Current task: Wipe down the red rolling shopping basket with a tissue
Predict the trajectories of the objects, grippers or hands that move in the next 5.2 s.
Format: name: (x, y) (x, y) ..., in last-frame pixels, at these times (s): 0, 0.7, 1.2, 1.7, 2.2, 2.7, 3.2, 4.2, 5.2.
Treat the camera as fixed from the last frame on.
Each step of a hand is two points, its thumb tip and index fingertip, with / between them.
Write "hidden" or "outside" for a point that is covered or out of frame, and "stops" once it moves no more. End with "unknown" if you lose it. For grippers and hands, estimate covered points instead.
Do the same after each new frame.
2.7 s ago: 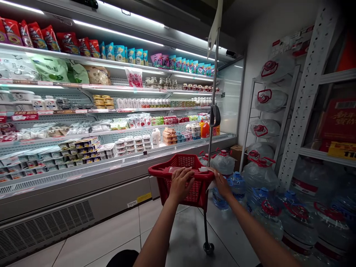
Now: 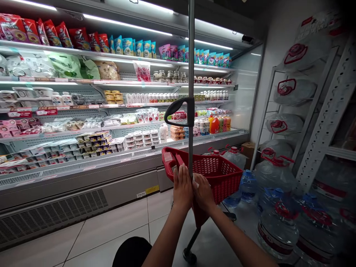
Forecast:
red rolling shopping basket: (204, 178) (207, 184) (209, 187) (209, 183) (211, 183) (208, 182) (205, 180) (199, 178) (198, 181)
white tissue: (195, 180) (201, 189) (237, 196) (194, 185) (216, 191) (236, 193) (212, 190) (221, 189) (198, 203)
left hand: (191, 181)/(191, 167) (186, 187)/(186, 171) (187, 187)/(188, 174) (188, 187)/(190, 172) (193, 189)/(193, 174) (187, 181)/(188, 174) (195, 186)/(196, 173) (187, 185)/(190, 172) (189, 185)/(186, 173)
right hand: (193, 183)/(190, 174) (187, 187)/(183, 174) (219, 192)/(215, 181) (197, 191)/(193, 178) (202, 189)/(197, 177) (240, 199)/(235, 188) (197, 190)/(194, 177) (221, 191)/(217, 184) (205, 213)/(198, 199)

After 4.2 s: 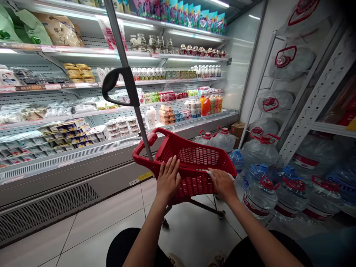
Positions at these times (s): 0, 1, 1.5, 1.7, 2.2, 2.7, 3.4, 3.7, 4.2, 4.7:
red rolling shopping basket: (190, 165) (189, 168) (193, 171) (195, 172) (194, 168) (192, 169) (191, 165) (189, 164) (185, 165) (182, 168)
white tissue: (212, 174) (189, 190) (189, 201) (213, 204) (217, 201) (205, 200) (205, 177) (204, 193) (187, 185) (200, 159)
left hand: (177, 174)/(181, 160) (180, 172)/(176, 161) (181, 180)/(183, 168) (181, 179)/(183, 169) (198, 185)/(195, 172) (194, 183)/(187, 167) (194, 181)/(191, 166) (188, 181)/(189, 167) (172, 173)/(168, 160) (171, 182)/(166, 168)
right hand: (213, 176)/(208, 169) (198, 200)/(189, 186) (194, 207)/(187, 197) (217, 205)/(209, 198) (202, 206)/(194, 196) (212, 202)/(203, 196) (211, 182)/(203, 176) (207, 192)/(198, 188) (188, 185)/(183, 183) (205, 161)/(199, 158)

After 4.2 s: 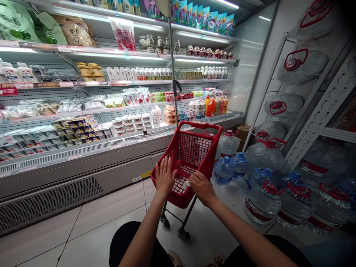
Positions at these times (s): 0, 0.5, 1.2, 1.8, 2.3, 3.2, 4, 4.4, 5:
red rolling shopping basket: (188, 163) (185, 166) (191, 166) (193, 164) (195, 164) (198, 165) stops
white tissue: (189, 183) (202, 159) (200, 164) (189, 177) (208, 159) (214, 157) (226, 151) (204, 170) (203, 169)
left hand: (175, 170)/(171, 158) (173, 179)/(169, 166) (184, 180)/(183, 165) (189, 181)/(186, 165) (188, 179)/(186, 164) (190, 178)/(186, 163) (199, 182)/(196, 165) (197, 182)/(193, 165) (201, 184)/(197, 166)
right hand: (189, 183)/(185, 181) (207, 160)/(202, 158) (205, 166)/(200, 161) (192, 180)/(184, 172) (211, 165)/(206, 157) (222, 166)/(216, 156) (234, 161)/(227, 150) (206, 177)/(195, 169) (211, 173)/(202, 166)

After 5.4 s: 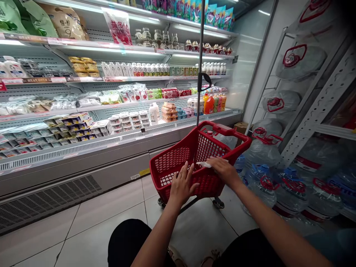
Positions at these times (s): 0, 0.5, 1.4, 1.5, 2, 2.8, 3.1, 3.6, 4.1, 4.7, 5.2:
red rolling shopping basket: (197, 164) (198, 163) (197, 162) (198, 162) (197, 160) (194, 159) (190, 156) (187, 155) (192, 156) (195, 155) (194, 154)
white tissue: (204, 164) (204, 169) (191, 174) (191, 171) (181, 177) (205, 157) (188, 182) (191, 171) (204, 179) (206, 177) (203, 177)
left hand: (197, 183)/(194, 165) (198, 181)/(195, 164) (190, 181)/(190, 165) (182, 180)/(185, 167) (179, 182)/(178, 168) (189, 188)/(185, 171) (191, 189)/(187, 170) (181, 182)/(182, 172) (184, 182)/(186, 169) (186, 181)/(189, 169) (187, 177)/(188, 165)
right hand: (215, 167)/(205, 161) (203, 175)/(194, 167) (196, 178)/(187, 171) (203, 174)/(193, 168) (188, 180)/(180, 174) (210, 159)/(204, 156) (193, 183)/(186, 179) (197, 173)/(190, 168) (211, 186)/(204, 176) (216, 185)/(205, 179) (213, 181)/(204, 175)

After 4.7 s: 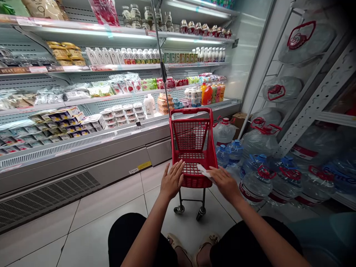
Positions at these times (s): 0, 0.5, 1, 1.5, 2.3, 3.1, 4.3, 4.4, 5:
red rolling shopping basket: (192, 148) (191, 147) (186, 151) (188, 150) (197, 152) (191, 148) (177, 146) (177, 147) (173, 147)
white tissue: (204, 171) (200, 170) (196, 167) (194, 181) (211, 176) (200, 173) (207, 169) (204, 171) (200, 172)
left hand: (183, 175)/(186, 162) (184, 171)/(185, 159) (192, 180)/(190, 163) (193, 182)/(189, 163) (207, 183)/(203, 165) (196, 182)/(195, 162) (198, 177)/(195, 160) (197, 178)/(196, 161) (191, 179)/(191, 160)
right hand: (213, 178)/(203, 172) (211, 174)/(202, 168) (204, 172)/(194, 170) (203, 184)/(192, 179) (221, 186)/(213, 174) (213, 181)/(202, 171) (208, 180)/(197, 170) (205, 182)/(194, 174) (202, 183)/(190, 174)

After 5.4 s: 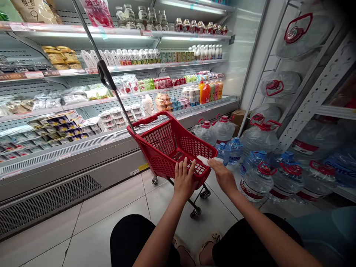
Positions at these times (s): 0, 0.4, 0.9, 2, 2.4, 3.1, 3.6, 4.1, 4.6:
red rolling shopping basket: (171, 150) (174, 150) (177, 151) (180, 151) (179, 155) (175, 156) (175, 157) (178, 157) (183, 159)
white tissue: (205, 160) (206, 164) (213, 174) (214, 166) (215, 163) (206, 164) (202, 159) (207, 156) (194, 164)
left hand: (196, 180)/(195, 161) (200, 182)/(201, 163) (205, 184)/(206, 165) (202, 175)/(206, 157) (209, 177)/(211, 158) (194, 175)/(194, 156) (190, 172)/(188, 155) (176, 168)/(176, 155) (175, 169)/(177, 154)
right hand: (218, 171)/(206, 161) (222, 170)/(209, 163) (225, 183)/(211, 176) (231, 181)/(220, 169) (218, 172)/(210, 160) (207, 173)/(198, 162) (206, 169)/(198, 158) (218, 167)/(209, 156) (188, 170)/(178, 160)

